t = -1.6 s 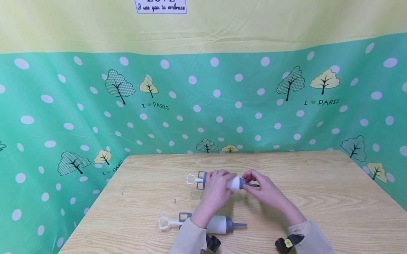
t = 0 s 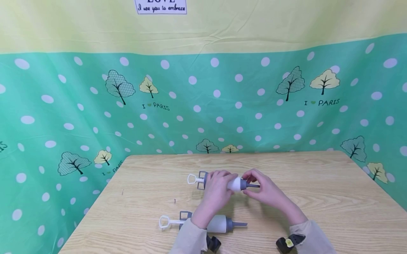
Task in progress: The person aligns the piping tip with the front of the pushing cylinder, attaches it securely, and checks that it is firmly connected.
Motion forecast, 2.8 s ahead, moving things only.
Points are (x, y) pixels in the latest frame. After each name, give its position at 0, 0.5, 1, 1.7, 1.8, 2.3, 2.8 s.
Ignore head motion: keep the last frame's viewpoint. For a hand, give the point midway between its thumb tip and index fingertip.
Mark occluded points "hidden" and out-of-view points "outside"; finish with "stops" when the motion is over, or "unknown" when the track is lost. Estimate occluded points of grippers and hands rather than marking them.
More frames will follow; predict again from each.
white piping syringe with grey tip: (226, 183) (227, 183) (227, 184) (230, 185) (230, 186) (229, 192) (230, 196)
left hand: (234, 185) (234, 186) (235, 186) (233, 186) (232, 187) (231, 193) (231, 197)
right hand: (241, 186) (241, 184) (243, 182) (244, 183) (244, 184) (244, 194) (245, 197)

